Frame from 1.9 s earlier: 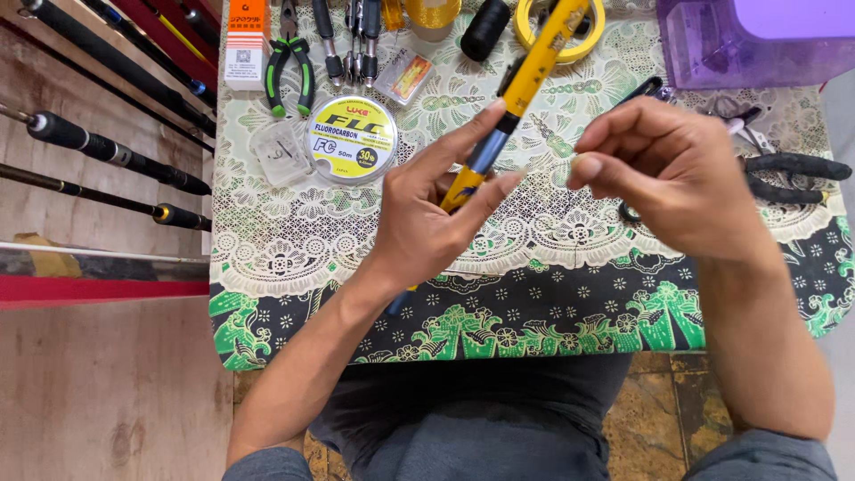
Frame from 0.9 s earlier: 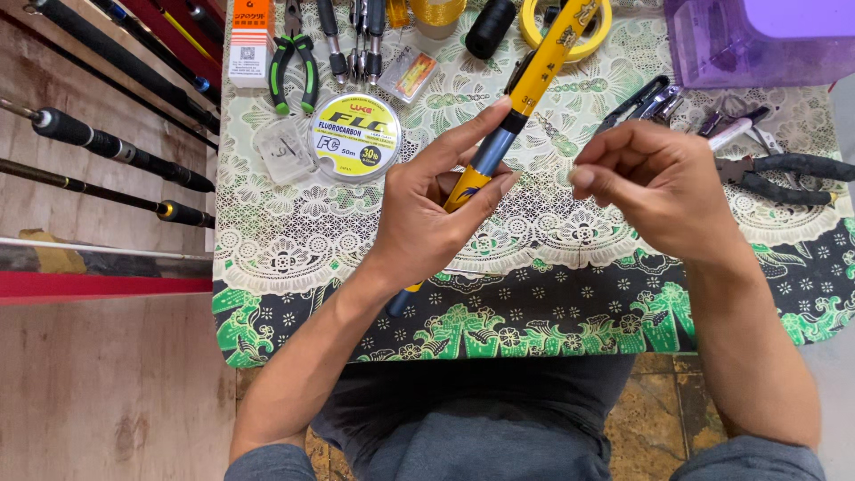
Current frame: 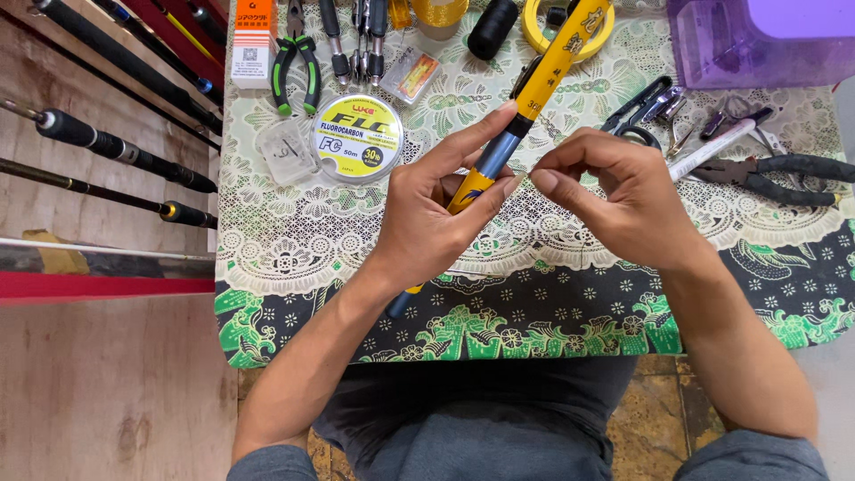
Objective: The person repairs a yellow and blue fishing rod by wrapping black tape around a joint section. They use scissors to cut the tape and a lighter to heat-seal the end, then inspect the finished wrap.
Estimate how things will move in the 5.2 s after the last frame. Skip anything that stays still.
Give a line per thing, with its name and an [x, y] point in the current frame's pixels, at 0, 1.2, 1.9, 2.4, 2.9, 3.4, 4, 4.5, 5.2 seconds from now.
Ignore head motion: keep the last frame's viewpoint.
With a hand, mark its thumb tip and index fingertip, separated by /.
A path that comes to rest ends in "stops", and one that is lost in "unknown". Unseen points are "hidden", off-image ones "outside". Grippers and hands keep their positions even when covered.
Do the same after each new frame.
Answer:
yellow and blue fishing rod: [532, 103] [544, 107] [541, 103] [533, 99] [551, 106] [543, 98] [542, 101] [539, 98] [536, 96]
small black thread spool: [554, 16] [554, 16] [554, 16] [554, 16] [551, 39] [557, 33] stops
left hand: [517, 186]/[508, 110] [518, 190]/[515, 127] [547, 219]/[513, 121] [508, 174]/[505, 117] [518, 183]/[521, 128] [538, 204]/[513, 118] [512, 172]/[517, 121] [519, 177]/[514, 124] [512, 172]/[513, 121]
right hand: [538, 179]/[536, 175] [503, 115]/[502, 119] [555, 188]/[532, 182] [621, 135]/[613, 115] [813, 65]/[840, 52] [545, 159]/[535, 164] [533, 178]/[532, 179] [518, 189]/[514, 187] [544, 121]/[552, 125]

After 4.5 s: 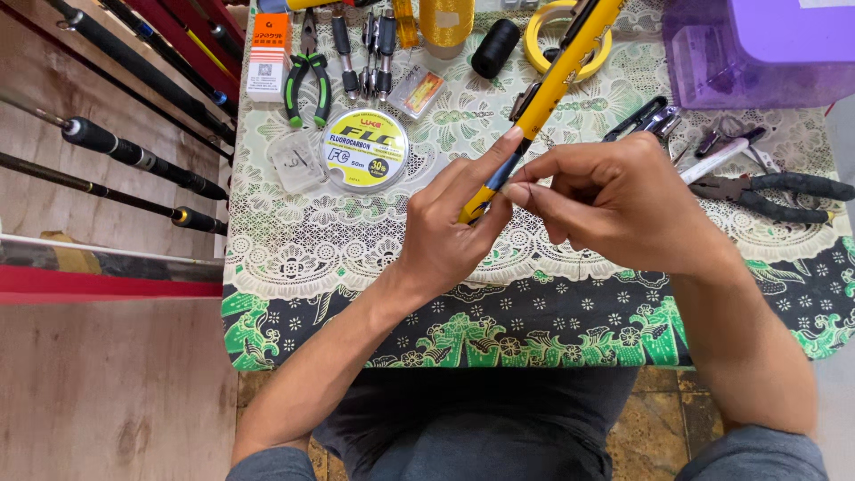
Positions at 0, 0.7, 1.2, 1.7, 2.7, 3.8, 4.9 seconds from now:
left hand: [517, 188]/[512, 138] [511, 183]/[511, 135] [498, 182]/[518, 144] [495, 185]/[515, 150] [503, 177]/[505, 135] [504, 176]/[511, 168] [500, 178]/[506, 149]
right hand: [515, 198]/[511, 197] [541, 135]/[548, 139] [531, 101]/[561, 152] [540, 112]/[560, 111] [575, 177]/[595, 210] [588, 169]/[604, 202] [590, 172]/[601, 202]

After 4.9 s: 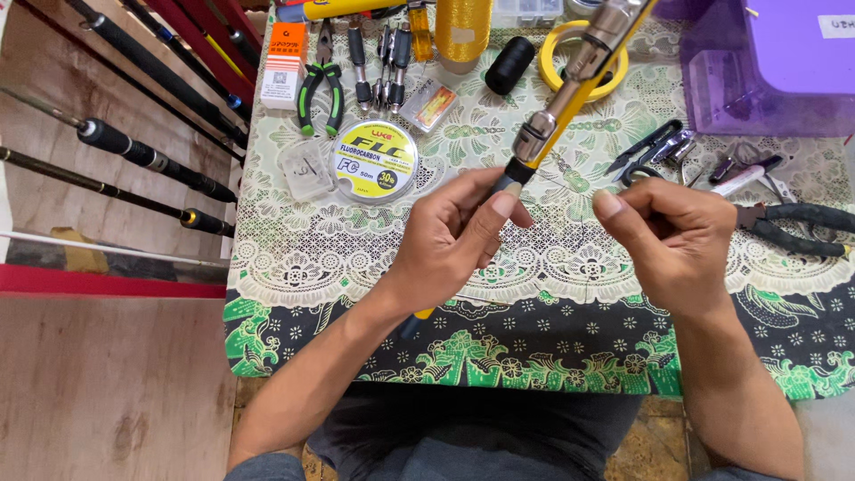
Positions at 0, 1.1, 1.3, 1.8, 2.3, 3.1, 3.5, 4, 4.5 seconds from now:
yellow and blue fishing rod: [542, 136] [524, 127] [532, 130] [540, 129] [535, 131] [541, 132] [526, 121] [539, 129] [545, 134]
left hand: [509, 204]/[516, 173] [519, 205]/[495, 172] [503, 193]/[512, 179] [513, 203]/[511, 185] [520, 206]/[502, 170] [521, 208]/[507, 183] [503, 192]/[514, 175] [497, 187]/[519, 181] [521, 208]/[511, 188]

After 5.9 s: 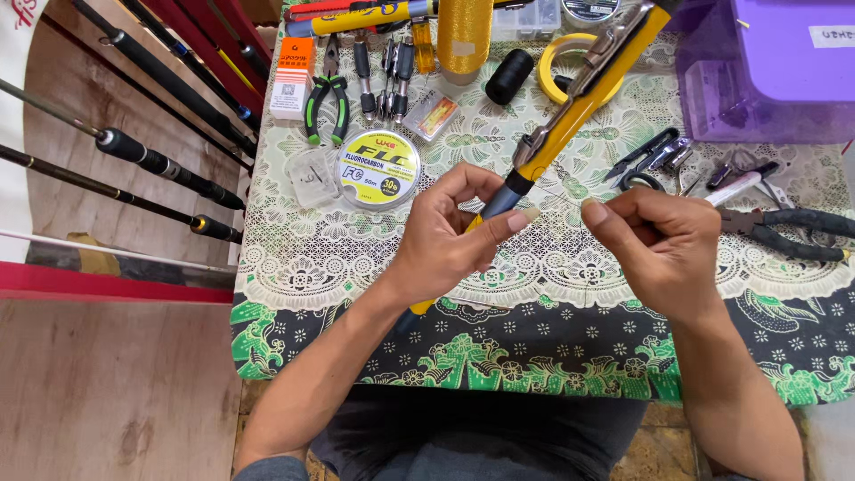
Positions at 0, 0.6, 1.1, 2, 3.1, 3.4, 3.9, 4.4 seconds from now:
yellow and blue fishing rod: [546, 150] [529, 135] [540, 140] [536, 141] [540, 141] [542, 144] [532, 138] [534, 136]
small black thread spool: [562, 84] [586, 91] [562, 82] [593, 92] [561, 83] [564, 85] [591, 92] [590, 92]
left hand: [526, 220]/[504, 199] [518, 209]/[501, 180] [497, 196]/[520, 190] [523, 216]/[506, 186] [498, 199]/[518, 192] [518, 213]/[509, 193] [516, 213]/[503, 185] [494, 193]/[518, 189]

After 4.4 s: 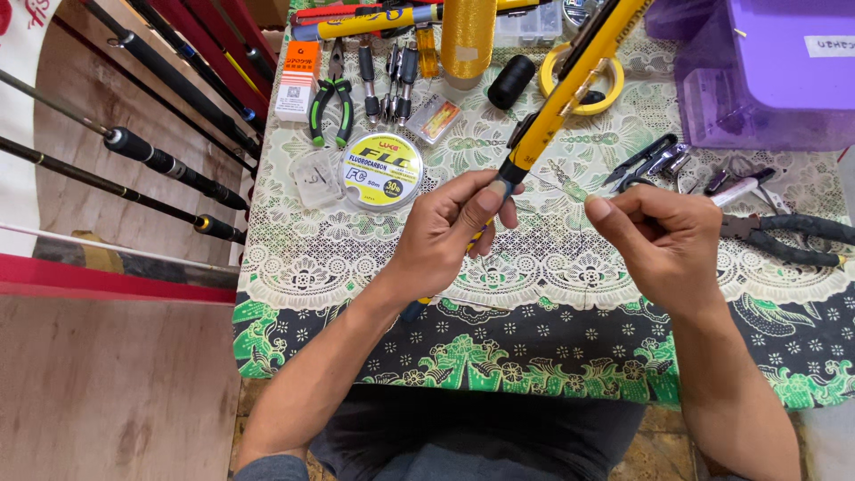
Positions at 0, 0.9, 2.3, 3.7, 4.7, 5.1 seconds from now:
yellow and blue fishing rod: [536, 139] [528, 138] [538, 142] [560, 158] [560, 160] [569, 172]
left hand: [497, 194]/[520, 190] [496, 196]/[507, 183] [517, 213]/[496, 188] [525, 218]/[523, 200] [533, 229]/[512, 205] [529, 224]/[531, 229]
right hand: [591, 206]/[599, 234] [590, 207]/[597, 233] [589, 208]/[603, 239] [577, 213]/[591, 241] [579, 220]/[595, 252] [577, 221]/[596, 254]

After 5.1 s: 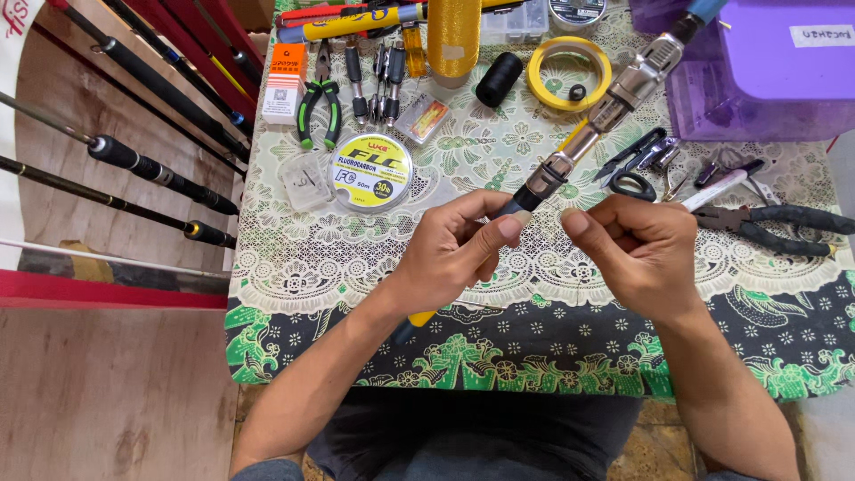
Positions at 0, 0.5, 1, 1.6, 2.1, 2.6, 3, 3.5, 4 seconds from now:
yellow and blue fishing rod: [556, 168] [571, 185] [588, 201] [618, 174] [623, 172] [603, 183] [598, 182] [563, 154] [532, 135]
left hand: [517, 222]/[520, 226] [515, 222]/[540, 254] [523, 229]/[546, 284] [529, 229]/[544, 248] [483, 197]/[472, 176] [553, 259]/[560, 198] [547, 250]/[558, 198] [516, 218]/[536, 173] [504, 201]/[504, 159]
right hand: [567, 217]/[586, 250] [563, 223]/[570, 241] [566, 230]/[537, 205] [601, 202]/[580, 197] [603, 202]/[607, 225] [575, 218]/[586, 237] [572, 217]/[582, 231] [593, 179]/[569, 155] [730, 151]/[719, 139]

